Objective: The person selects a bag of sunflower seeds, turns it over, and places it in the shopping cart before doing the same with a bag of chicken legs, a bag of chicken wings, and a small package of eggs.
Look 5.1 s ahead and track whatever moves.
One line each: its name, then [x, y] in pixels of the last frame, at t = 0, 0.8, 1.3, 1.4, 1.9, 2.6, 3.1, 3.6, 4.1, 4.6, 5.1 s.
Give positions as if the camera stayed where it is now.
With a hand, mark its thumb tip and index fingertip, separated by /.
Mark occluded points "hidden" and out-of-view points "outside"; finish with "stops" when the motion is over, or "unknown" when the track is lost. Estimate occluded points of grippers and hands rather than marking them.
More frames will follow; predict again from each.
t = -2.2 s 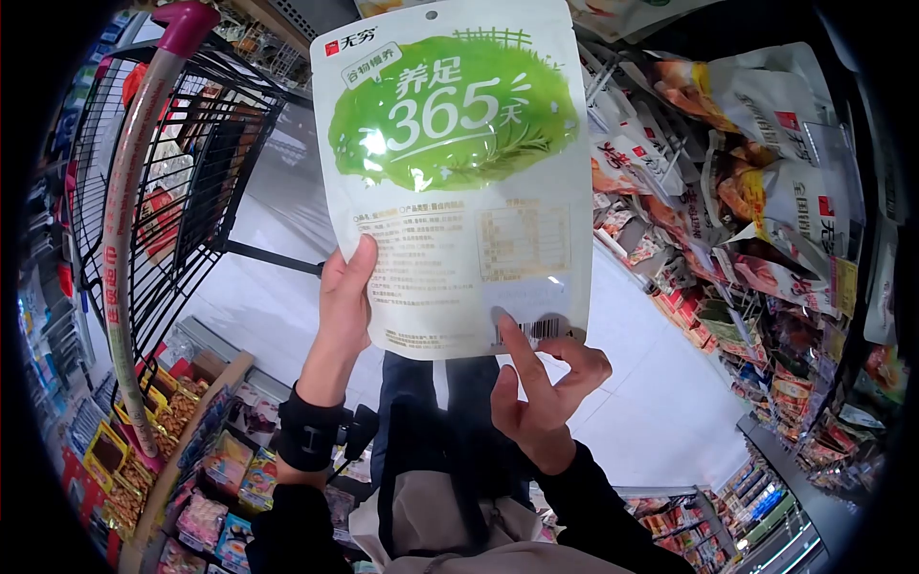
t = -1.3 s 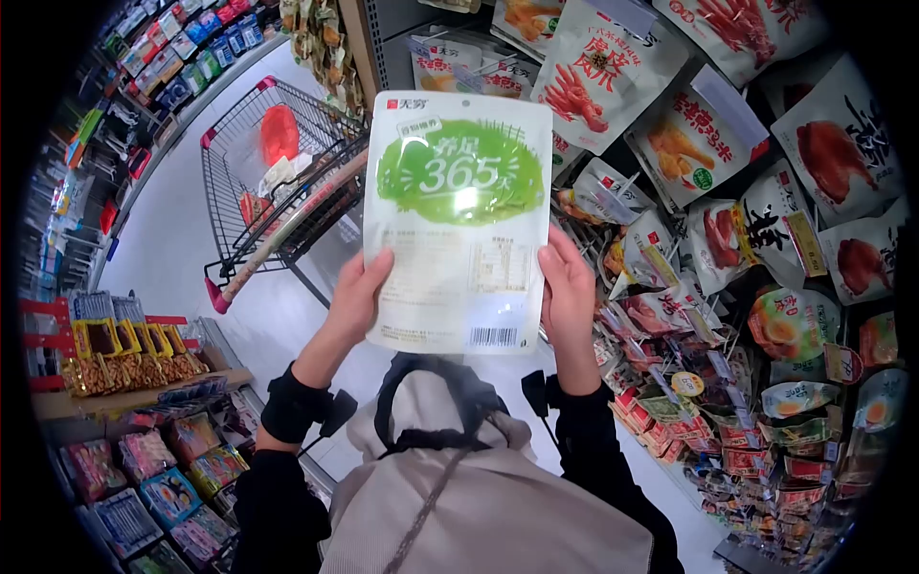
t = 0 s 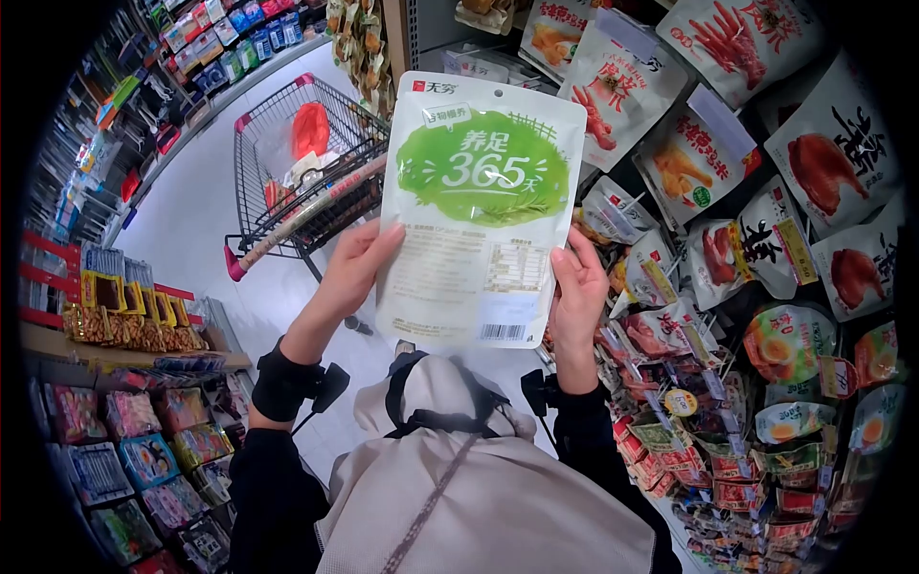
large white and green chicken snack bag: [478, 211] [371, 230] [248, 131] [271, 135] [324, 172] [332, 184] stops
shopping cart with pink corners: [306, 169] [306, 169] [306, 169] [306, 169] [306, 169] [306, 169] [313, 174] [312, 173] [305, 183] [310, 201] [316, 213]
left hand: [397, 231]/[420, 225] [283, 232]/[293, 224] [212, 109]/[213, 118] [237, 110]/[235, 116] [300, 143]/[302, 140] [308, 162]/[311, 160] [269, 142]/[275, 133] [283, 238]/[283, 225] [289, 256]/[284, 249] [306, 306]/[297, 276] [317, 340]/[305, 307]
right hand: [557, 251]/[559, 223] [413, 192]/[408, 183] [379, 112]/[375, 115] [374, 110]/[370, 113] [383, 115]/[380, 121] [379, 131]/[377, 131] [363, 163]/[368, 152] [362, 181]/[371, 169] [366, 205]/[375, 194] [381, 238]/[387, 221] [403, 271]/[402, 254]

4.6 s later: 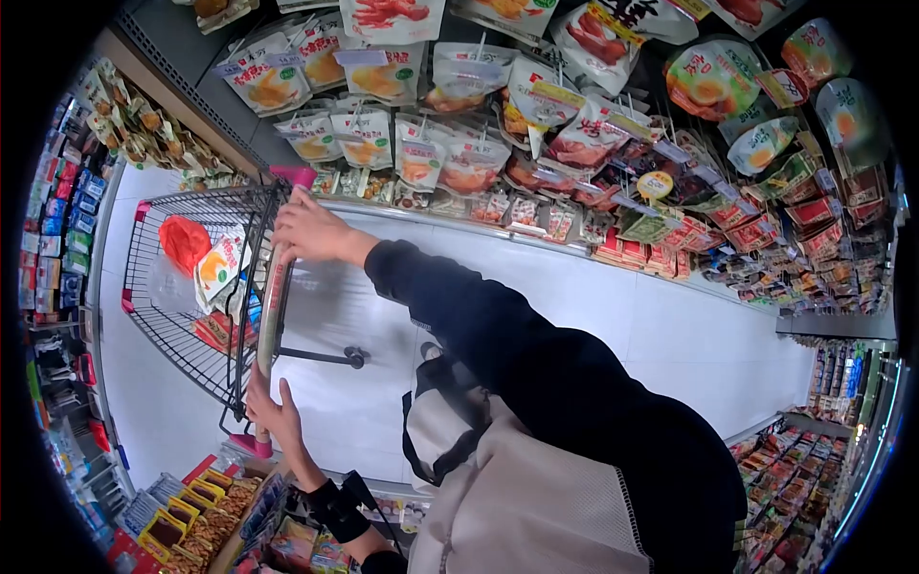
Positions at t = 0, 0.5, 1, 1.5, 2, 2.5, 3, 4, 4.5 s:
shopping cart with pink corners: [213, 291] [226, 296] [235, 288] [224, 309] stops
narrow white chicken feet packet with red lettering: hidden hidden hidden hidden hidden hidden [567, 221] [564, 247] [550, 301]
left hand: [282, 379]/[253, 363] [317, 397]/[282, 381] [317, 398]/[289, 385] [494, 343]/[475, 326] [547, 335]/[534, 320] [525, 323]/[516, 314] [529, 284]/[522, 278] [546, 282]/[543, 276] [549, 303]/[544, 299]
right hand: [285, 261]/[278, 243] [326, 270]/[313, 257] [585, 302]/[577, 293] [649, 316]/[644, 312] [600, 318]/[595, 316] [570, 290]/[566, 289] [568, 229]/[565, 224] [574, 237]/[574, 238] [550, 284]/[546, 278]

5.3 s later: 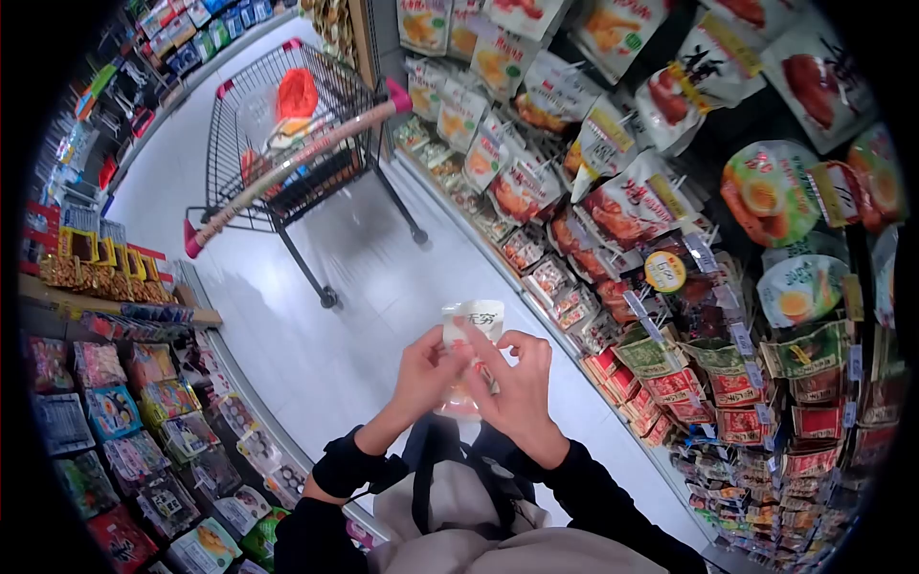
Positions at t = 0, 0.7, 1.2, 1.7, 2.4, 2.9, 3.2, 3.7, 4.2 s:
narrow white chicken feet packet with red lettering: [468, 359] [533, 370] [593, 347] [630, 334] [620, 302] [534, 213] [339, 98] [262, 56] [314, 125]
left hand: [469, 350]/[469, 338] [532, 358]/[525, 324] [594, 337]/[581, 296] [642, 327]/[619, 274] [633, 281]/[614, 248] [537, 189]/[524, 163] [345, 100]/[345, 93] [264, 53]/[263, 52] [322, 119]/[319, 122]
right hand: [472, 372]/[475, 329] [586, 375]/[614, 324] [605, 369]/[611, 363] [632, 356]/[639, 352] [626, 321]/[631, 318] [553, 247]/[564, 247] [427, 139]/[425, 138] [400, 58]/[399, 56] [442, 58]/[445, 56]

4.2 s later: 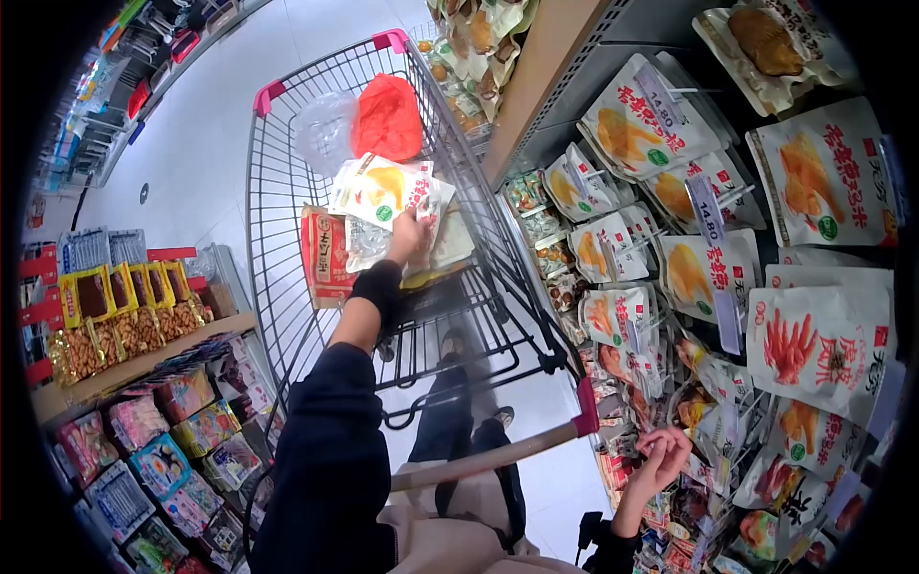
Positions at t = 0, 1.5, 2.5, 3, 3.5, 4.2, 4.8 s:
small white and red roast chicken wing packet: hidden hidden [605, 387] [605, 387] [602, 386] [565, 427] [549, 457]
left hand: [432, 219]/[426, 216] outside [487, 497]/[487, 491] [517, 441]/[516, 438] [524, 430]/[523, 428] [568, 456]/[575, 442] [557, 470]/[565, 456]
right hand: [663, 439]/[669, 430] outside/[602, 570] [540, 464]/[542, 462] [591, 397]/[596, 391] [604, 375]/[606, 375] [589, 433]/[589, 431] [576, 452]/[575, 450]

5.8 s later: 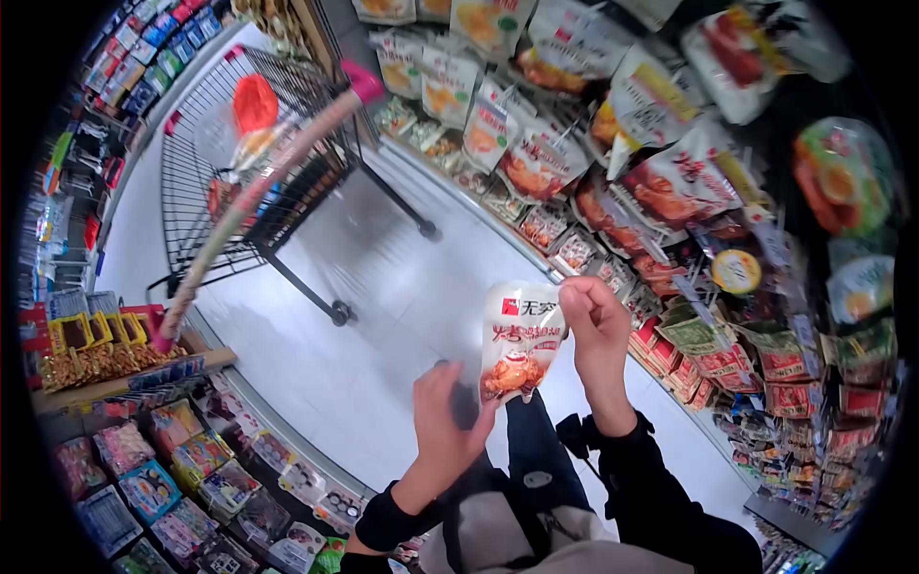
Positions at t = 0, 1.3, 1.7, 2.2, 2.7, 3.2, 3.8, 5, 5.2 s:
shopping cart with pink corners: [251, 165] [251, 165] [251, 165] [251, 165] [251, 165] [251, 165] [260, 180] [229, 170] [218, 193]
small white and red roast chicken wing packet: [520, 339] [313, 271] [99, 122] [214, 145] [232, 183] [238, 185] [238, 185] hidden hidden
left hand: [481, 394]/[454, 358] [295, 391]/[302, 377] [88, 197]/[95, 199] [208, 169]/[209, 175] [239, 192]/[235, 206] [184, 119]/[188, 123] [195, 267]/[184, 243] [167, 198]/[164, 188] [230, 202]/[230, 196]
right hand: [566, 292]/[557, 293] [394, 132]/[380, 128] [298, 26]/[290, 46] [301, 20]/[296, 32] [315, 30]/[309, 43] [301, 64]/[296, 53] [292, 148]/[284, 136] [307, 146]/[299, 131] [388, 214]/[383, 207]

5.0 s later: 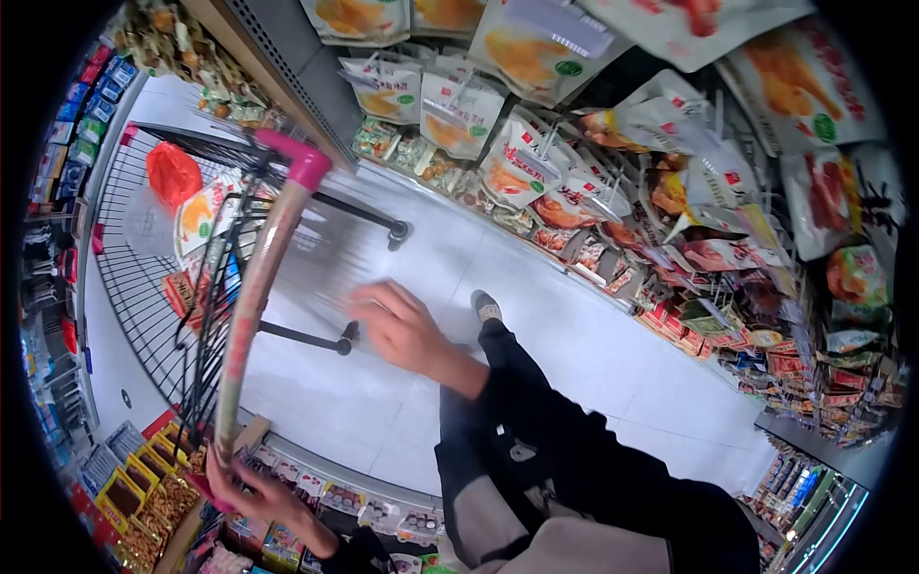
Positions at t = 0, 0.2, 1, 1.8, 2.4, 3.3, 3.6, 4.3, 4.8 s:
small vacuum-packed brown egg: hidden hidden [483, 194] [463, 248] [449, 297] outside outside outside outside
left hand: [230, 463]/[211, 449] [298, 413]/[289, 401] [415, 294]/[412, 290] [430, 284]/[426, 280] [430, 292]/[432, 294] outside outside outside outside
right hand: [374, 325]/[356, 312] [443, 309]/[436, 304] [482, 197]/[489, 198] [478, 245]/[477, 248] [461, 286]/[456, 288] outside/[550, 572] outside outside outside

